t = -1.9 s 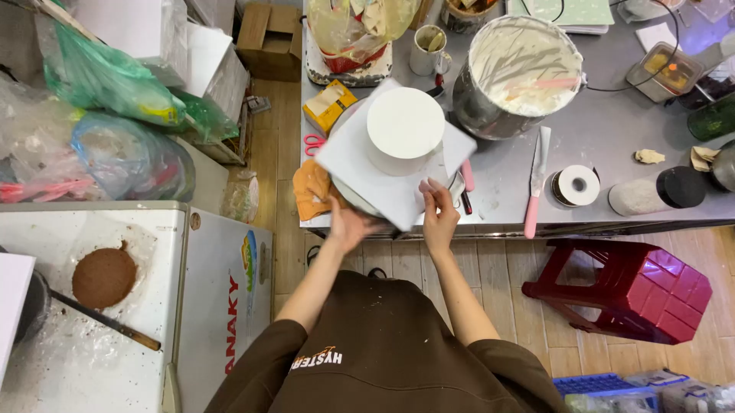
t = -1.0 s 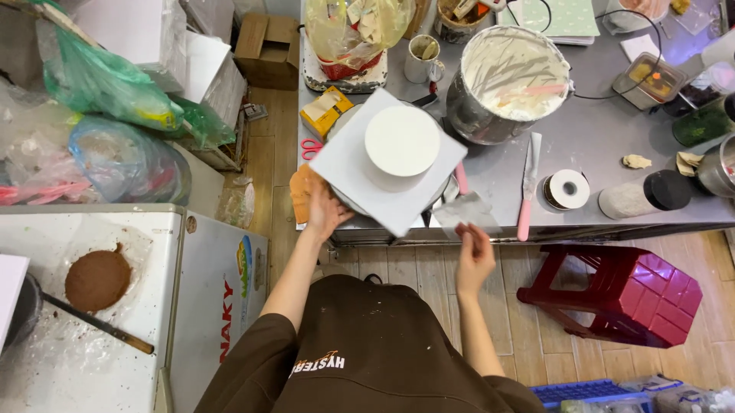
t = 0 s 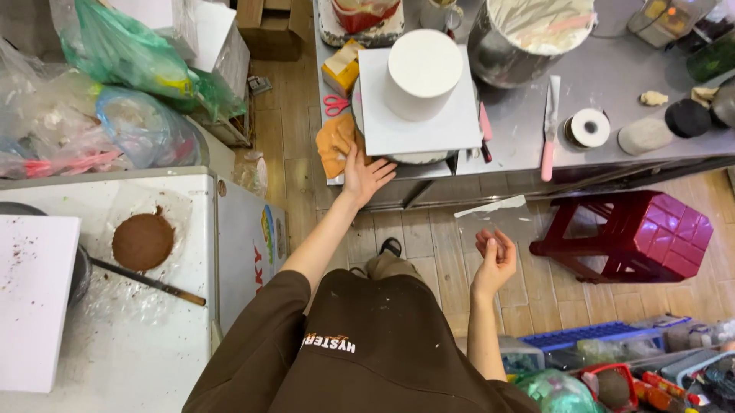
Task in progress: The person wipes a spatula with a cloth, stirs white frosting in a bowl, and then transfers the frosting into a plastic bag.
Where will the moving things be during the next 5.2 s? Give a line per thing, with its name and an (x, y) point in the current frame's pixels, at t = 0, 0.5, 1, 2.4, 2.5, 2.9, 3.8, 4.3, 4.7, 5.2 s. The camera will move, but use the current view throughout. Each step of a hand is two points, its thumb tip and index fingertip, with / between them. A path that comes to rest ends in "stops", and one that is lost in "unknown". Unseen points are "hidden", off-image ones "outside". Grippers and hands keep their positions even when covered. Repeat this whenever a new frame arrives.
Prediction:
clear plastic scraper sheet: (494, 223) (501, 233) (566, 148) (626, 27) (645, 8) outside (597, 59) (526, 126) (516, 113) (516, 113)
pink silicone spatula: (571, 23) (571, 23) (571, 23) (571, 23) (571, 23) (571, 23) (571, 23) (571, 23) (562, 16) outside
left hand: (352, 144)/(364, 145) (338, 184)/(356, 181) (320, 189)/(342, 185) (323, 169)/(334, 163) (323, 169)/(334, 163) (330, 168)/(340, 164) (333, 166)/(342, 164) (342, 166)/(344, 167) (343, 173)/(350, 171) (335, 190)/(343, 183)
right hand: (493, 240)/(496, 231) (489, 244)/(500, 244) (544, 158)/(557, 146) (649, 37)/(648, 20) (662, 22)/(669, 7) outside (614, 44)/(606, 50) (543, 123)/(536, 118) (574, 11)/outside (537, 6)/(532, 6)

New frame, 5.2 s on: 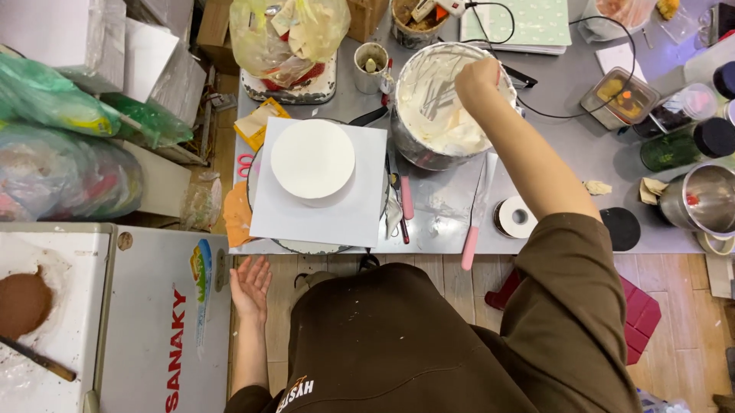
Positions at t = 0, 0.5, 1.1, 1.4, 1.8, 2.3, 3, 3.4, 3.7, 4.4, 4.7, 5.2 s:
pink silicone spatula: (473, 103) (469, 82) (479, 193) (489, 198) (473, 128) (506, 221) (194, 175) (65, 272) (74, 289) (87, 275) (64, 268) (64, 190)
orange cloth: (237, 213) (237, 213) (237, 213) (237, 213) (237, 213) (237, 213) (237, 213) (252, 214) (250, 215) (252, 217) (200, 256) (177, 272)
left hand: (230, 270)/(250, 256) (229, 265)/(248, 253) (227, 250)/(242, 244) (223, 248)/(235, 243) (218, 253)/(232, 248) (208, 238)/(216, 233) (193, 275)/(216, 266) (119, 326)/(139, 311) (124, 339)/(144, 322) (130, 329)/(151, 314) (118, 321)/(138, 306) (120, 282)/(147, 280)
right hand: (473, 92)/(471, 90) (510, 107)/(521, 95) (488, 241)/(489, 229) (502, 248)/(507, 233) (482, 166)/(487, 168) (491, 270)/(495, 257) (222, 254)/(222, 223) (262, 230)/(268, 212) (249, 221)/(262, 207) (246, 226)/(263, 226) (206, 249)/(214, 246) (191, 239)/(180, 232)

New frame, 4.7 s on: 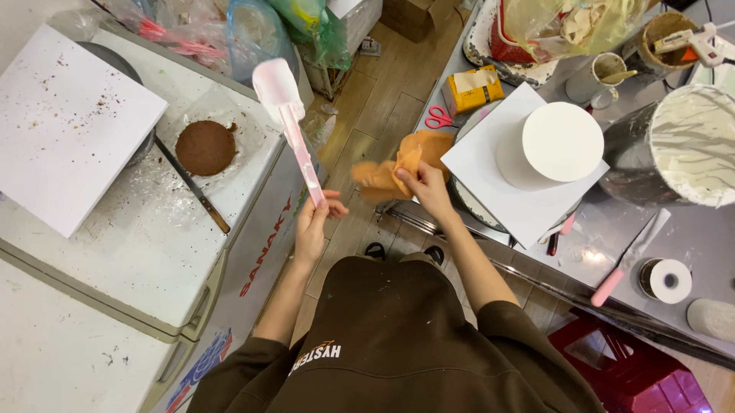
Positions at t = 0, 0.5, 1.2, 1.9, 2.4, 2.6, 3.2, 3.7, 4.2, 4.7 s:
pink silicone spatula: (293, 131) (368, 63) (340, 30) (169, 63) (218, 82) (176, 76) (315, 147) (242, 136) (120, 147) (301, 91)
orange cloth: (388, 177) (411, 184) (391, 160) (382, 152) (366, 148) (365, 148) (418, 150) (423, 127) (358, 133) (391, 149)
left hand: (324, 200)/(337, 195) (376, 169)/(387, 178) (383, 140)/(405, 142) (227, 130)/(257, 124) (270, 136)/(283, 140) (237, 131)/(259, 135) (353, 168)/(369, 175) (311, 160)/(329, 163) (220, 129)/(240, 124) (314, 166)/(322, 178)
right hand: (402, 173)/(402, 173) (443, 161)/(424, 149) (421, 174)/(415, 150) (485, 76)/(460, 77) (428, 138)/(418, 134) (432, 139)/(435, 95) (451, 168)/(418, 113) (466, 140)/(475, 58) (448, 120)/(452, 107) (441, 89)/(430, 85)

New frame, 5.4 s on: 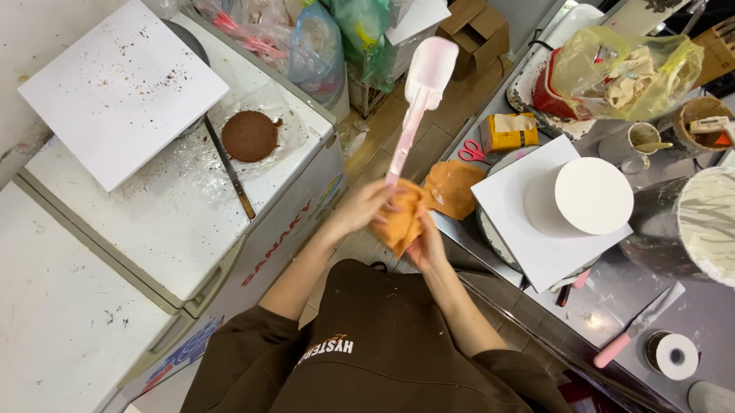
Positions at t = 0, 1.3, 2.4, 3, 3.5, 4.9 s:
white round cake on square board and turntable: (578, 203) (578, 203) (578, 203) (591, 209) (562, 209) (518, 205)
pink silicone spatula: (415, 112) (459, 138) (444, 152) outside outside (676, 315)
orange cloth: (402, 216) (441, 166) (438, 189) (425, 188) stops
left hand: (390, 188)/(399, 191) (411, 209)/(412, 213) (419, 224)/(423, 232) (506, 281)/(518, 268) (500, 263)/(507, 256) (507, 289)/(521, 279)
right hand: (427, 208)/(412, 198) (465, 158)/(488, 147) (416, 227)/(436, 198) outside outside (646, 352)/(666, 338)

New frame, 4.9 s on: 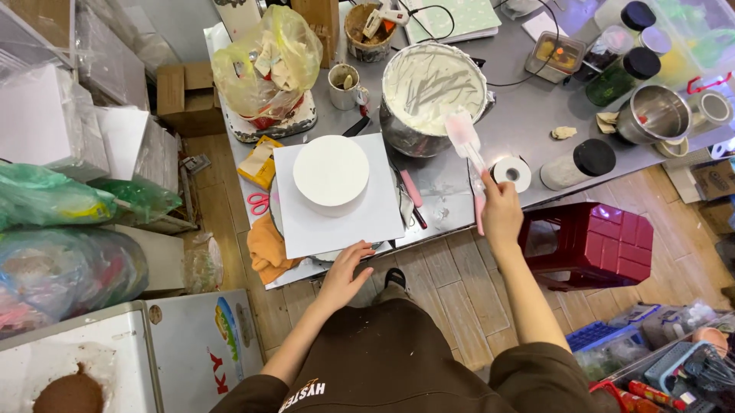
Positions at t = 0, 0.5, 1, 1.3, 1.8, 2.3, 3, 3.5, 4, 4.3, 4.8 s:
pink silicone spatula: (473, 155) (491, 107) (435, 85) (444, 51) (442, 60) (448, 71) (438, 81) (464, 55) (453, 71) (445, 94) (442, 99)
large metal bowl of white frosting: (432, 98) (432, 98) (432, 98) (432, 98) (432, 98) (432, 98) (432, 98) (443, 81) (451, 87) (457, 84) (458, 87)
left hand: (371, 270)/(372, 251) (369, 262)/(371, 247) (378, 240)/(380, 237) (377, 237)/(380, 237) (379, 233)/(381, 235) (379, 236)/(381, 237) (418, 226)/(417, 224) (436, 131)/(392, 105) (427, 138)/(391, 109) (450, 146)/(412, 113) (438, 139)/(400, 107)
right hand: (487, 195)/(484, 175) (516, 135)/(511, 119) (444, 85)/(442, 79) (480, 48)/(466, 42) (477, 58)/(463, 52) (483, 64)/(463, 49) (463, 75)/(446, 70) (489, 50)/(487, 41) (480, 62)/(477, 60) (453, 85)/(454, 86) (456, 93)/(455, 93)

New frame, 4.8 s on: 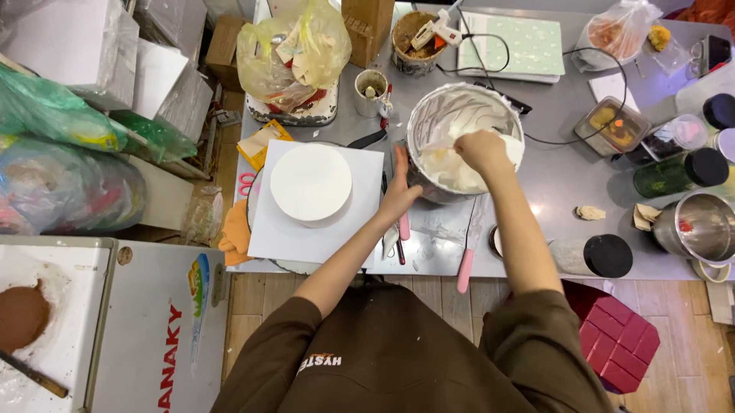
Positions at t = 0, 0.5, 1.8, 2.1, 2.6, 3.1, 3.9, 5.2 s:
pink silicone spatula: (442, 149) (446, 144) (458, 151) (465, 157) (460, 154) (463, 142) (528, 149) (542, 146)
large metal bowl of white frosting: (463, 142) (466, 147) (489, 152) (489, 152) (499, 153) (505, 155) (495, 160) (484, 162)
left hand: (420, 190)/(394, 145) (412, 198)/(392, 153) (432, 227)/(425, 180) (420, 148)/(404, 127) (425, 129)/(427, 131) (434, 148)/(428, 161) (438, 178)/(433, 159) (423, 180)/(419, 165)
right hand: (457, 148)/(457, 148) (467, 153)/(464, 152) (477, 172)/(470, 163) (482, 184)/(477, 173) (464, 181)/(460, 168) (471, 164)/(467, 152) (551, 174)/(547, 157) (567, 172)/(565, 160)

